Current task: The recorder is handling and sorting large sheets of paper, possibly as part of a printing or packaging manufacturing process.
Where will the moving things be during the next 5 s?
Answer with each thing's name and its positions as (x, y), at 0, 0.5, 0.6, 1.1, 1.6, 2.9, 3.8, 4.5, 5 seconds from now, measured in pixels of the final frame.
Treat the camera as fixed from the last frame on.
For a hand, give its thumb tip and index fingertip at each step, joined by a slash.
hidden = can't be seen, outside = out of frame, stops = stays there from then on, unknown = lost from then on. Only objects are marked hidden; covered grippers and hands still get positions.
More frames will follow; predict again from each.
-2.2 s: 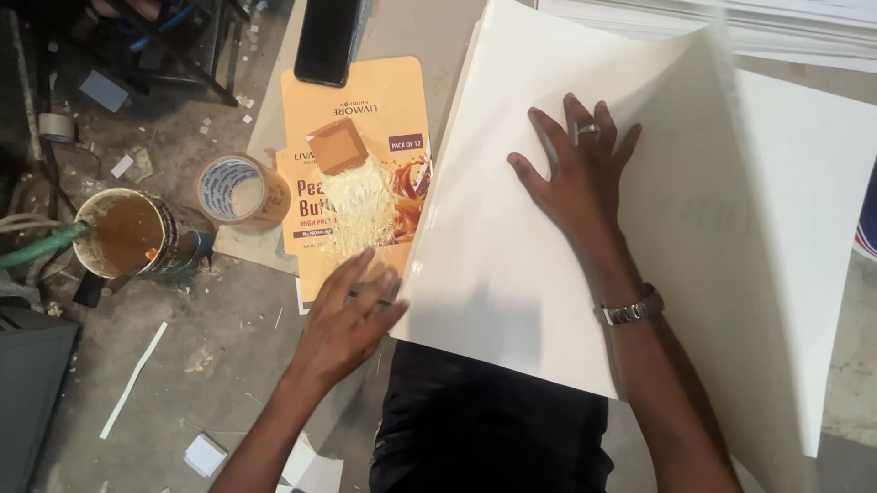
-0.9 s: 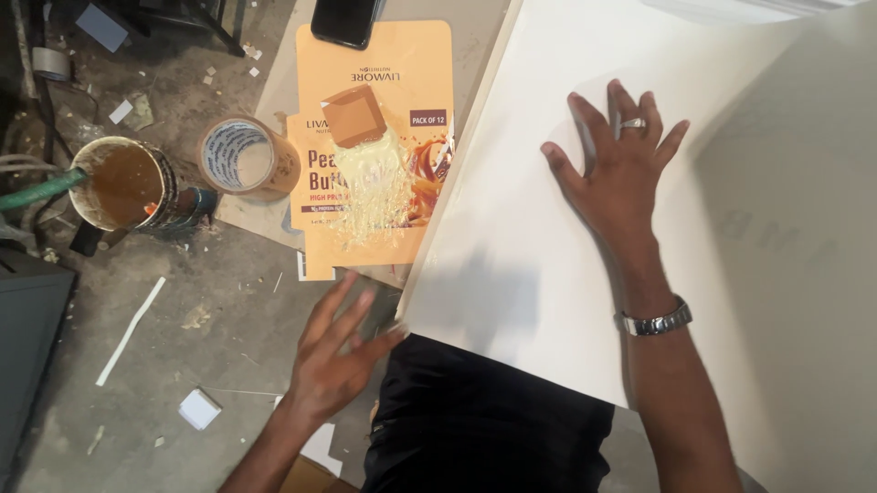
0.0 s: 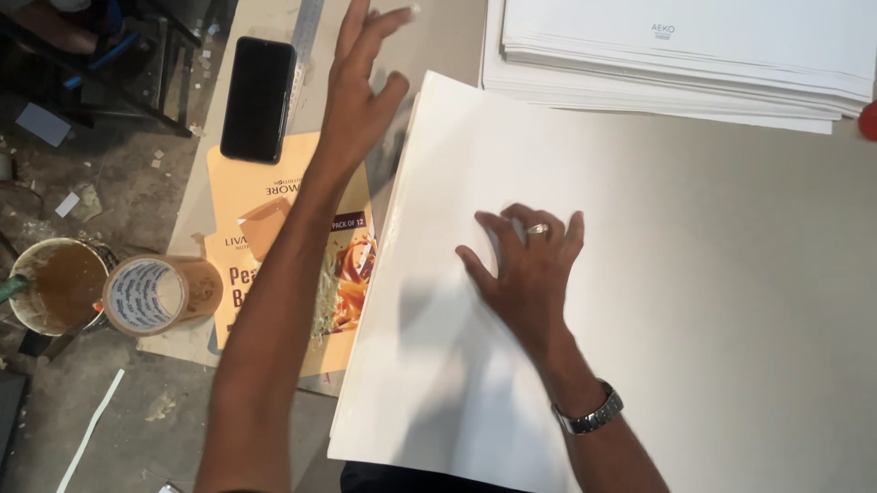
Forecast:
large white paper sheet: (617, 301) (632, 314) (638, 312) (662, 218) outside outside hidden hidden hidden
left hand: (396, 80)/(409, 20) (450, 451)/(470, 402) (458, 492)/(455, 393) (452, 473)/(467, 461) (473, 411)/(468, 375) (466, 413)/(461, 378) (452, 407)/(418, 348) (339, 310)/(330, 275) (318, 351)/(306, 341)
right hand: (460, 253)/(483, 218) (471, 306)/(489, 262) (476, 373)/(485, 308) (528, 363)/(527, 307) (579, 81)/(572, 52) (561, 72)/(581, 29) (481, 265)/(498, 228) stops

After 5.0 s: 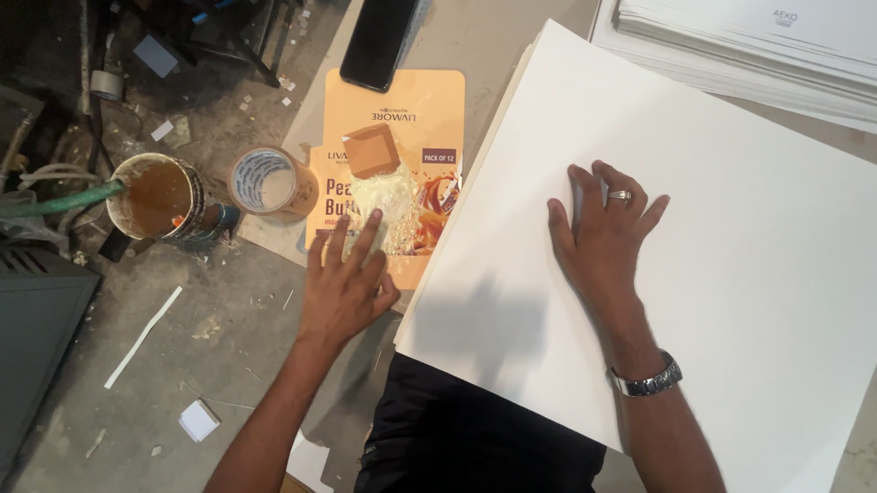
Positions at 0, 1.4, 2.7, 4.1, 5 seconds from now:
large white paper sheet: (651, 260) (651, 260) (651, 260) (651, 260) (643, 283)
left hand: (383, 273)/(373, 262) (513, 57)/(529, 43) (509, 52)/(526, 48) (390, 365)/(402, 365) (395, 277)/(420, 244)
right hand: (552, 208)/(575, 175) (533, 222)/(560, 177) (533, 224)/(559, 180) (537, 220)/(564, 178) (536, 217)/(564, 175)

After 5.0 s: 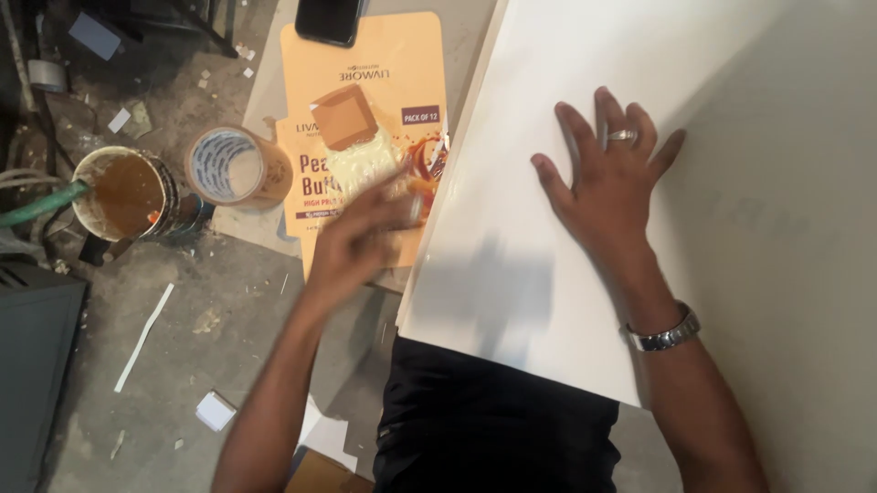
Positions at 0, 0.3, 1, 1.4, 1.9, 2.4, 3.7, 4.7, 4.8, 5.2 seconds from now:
large white paper sheet: (658, 219) (658, 227) (674, 222) (670, 218) (658, 210) (650, 229) (688, 214) outside outside outside
left hand: (394, 245)/(415, 206) (470, 22)/outside outside (479, 20)/(500, 12) (439, 188)/(455, 185) (399, 370)/(404, 377) (510, 373)/(528, 305) (534, 326)/(528, 267) (533, 322)/(528, 268) (529, 328)/(519, 279)
right hand: (537, 162)/(563, 111) (526, 179)/(557, 125) (531, 188)/(563, 129) (531, 186)/(560, 129) (531, 180)/(562, 125) (539, 184)/(571, 130) (549, 399)/(553, 285) (659, 65)/(649, 23) outside outside

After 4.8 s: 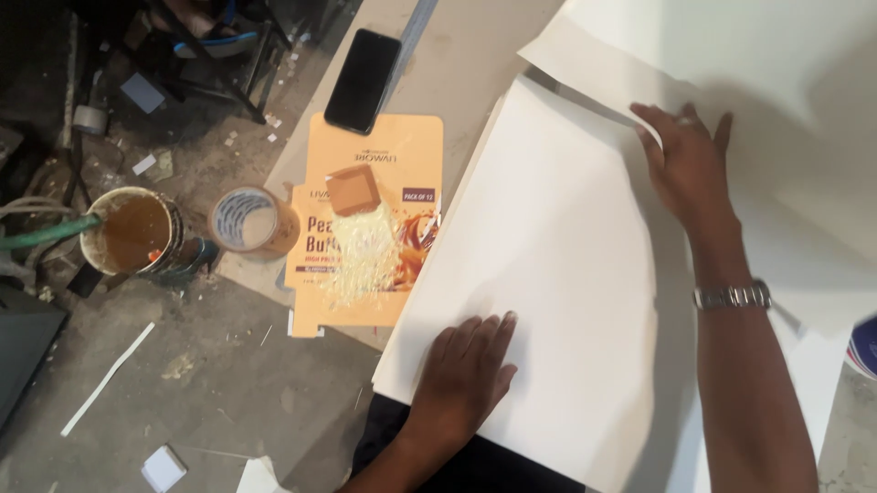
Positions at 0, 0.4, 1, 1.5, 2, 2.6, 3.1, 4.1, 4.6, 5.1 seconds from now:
large white paper sheet: (719, 96) (742, 43) (749, 30) (758, 29) (766, 24) hidden hidden hidden hidden hidden
left hand: (510, 375)/(511, 320) (504, 384)/(501, 332) (499, 388)/(500, 336) (498, 384)/(497, 337) (498, 380)/(495, 336) (511, 371)/(513, 310) (399, 279)/(389, 237) (385, 295)/(380, 278) (351, 289)/(372, 265) (472, 139)/(492, 115)
right hand: (641, 128)/(634, 107) (636, 71)/(638, 69) (603, 99)/(629, 66) (599, 110)/(628, 70) (606, 101)/(631, 71) (538, 226)/(548, 205) (535, 225)/(551, 197) (536, 225)/(555, 196) (535, 225)/(554, 196) (520, 232)/(542, 194)

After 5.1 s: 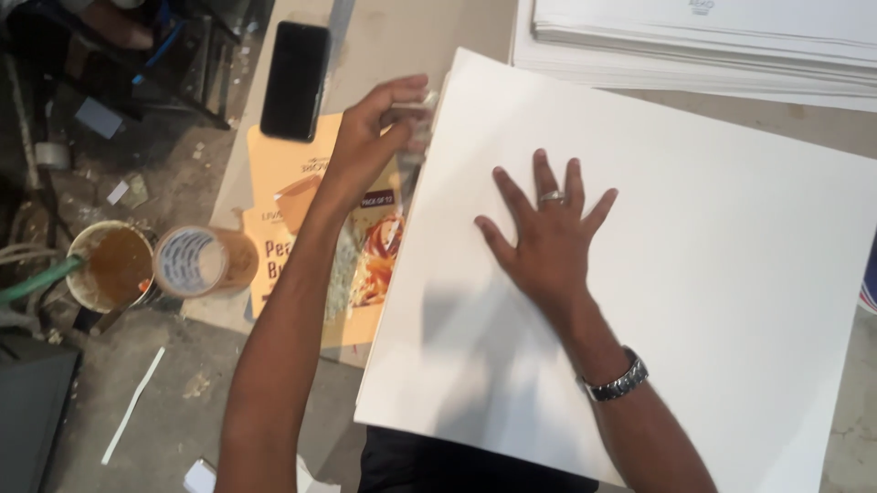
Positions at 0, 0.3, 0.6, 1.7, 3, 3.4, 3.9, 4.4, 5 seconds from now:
left hand: (409, 126)/(427, 93) (441, 82)/(456, 59) (447, 77)/(462, 60) (431, 85)/(449, 71) (387, 275)/(405, 271) (363, 378)/(371, 376) (340, 392)/(363, 379) (324, 380)/(345, 356) (438, 85)/(457, 59)

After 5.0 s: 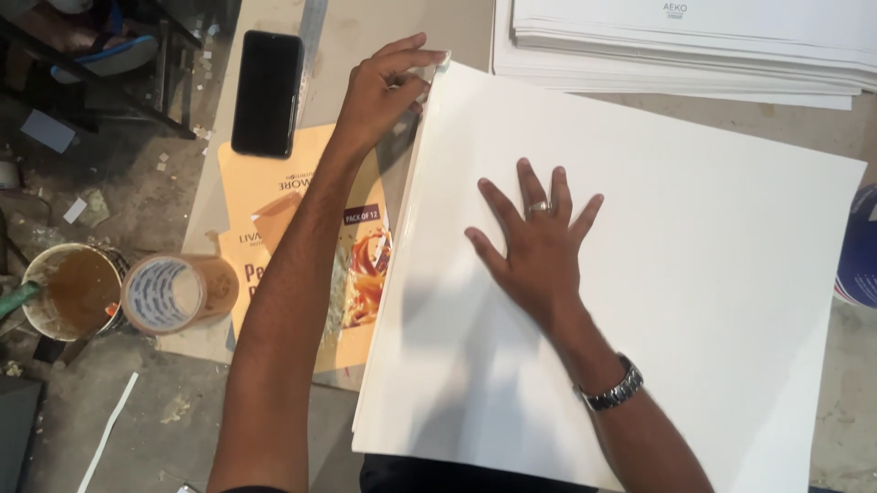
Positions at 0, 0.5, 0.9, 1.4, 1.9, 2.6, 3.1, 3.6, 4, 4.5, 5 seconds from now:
large white paper sheet: (603, 294) (603, 294) (603, 294) (603, 294) (603, 294) (599, 296) (594, 291) (650, 269) (668, 221) outside outside
left hand: (420, 86)/(439, 59) (412, 89)/(434, 71) (416, 92)/(435, 84) (399, 247)/(406, 240) (357, 444)/(364, 442) (332, 430)/(366, 419) (460, 454)/(481, 408) (464, 432)/(472, 365) (471, 404)/(461, 381) (511, 359)/(497, 316) (518, 365)/(502, 319)
right hand: (471, 234)/(485, 187) (473, 233)/(488, 187) (472, 234)/(487, 187) (471, 230)/(487, 182) (479, 231)/(497, 185) (480, 232)/(496, 196) (487, 225)/(498, 228) (501, 474)/(509, 365) (522, 383)/(512, 307) (582, 75)/(578, 48) outside/(622, 11)

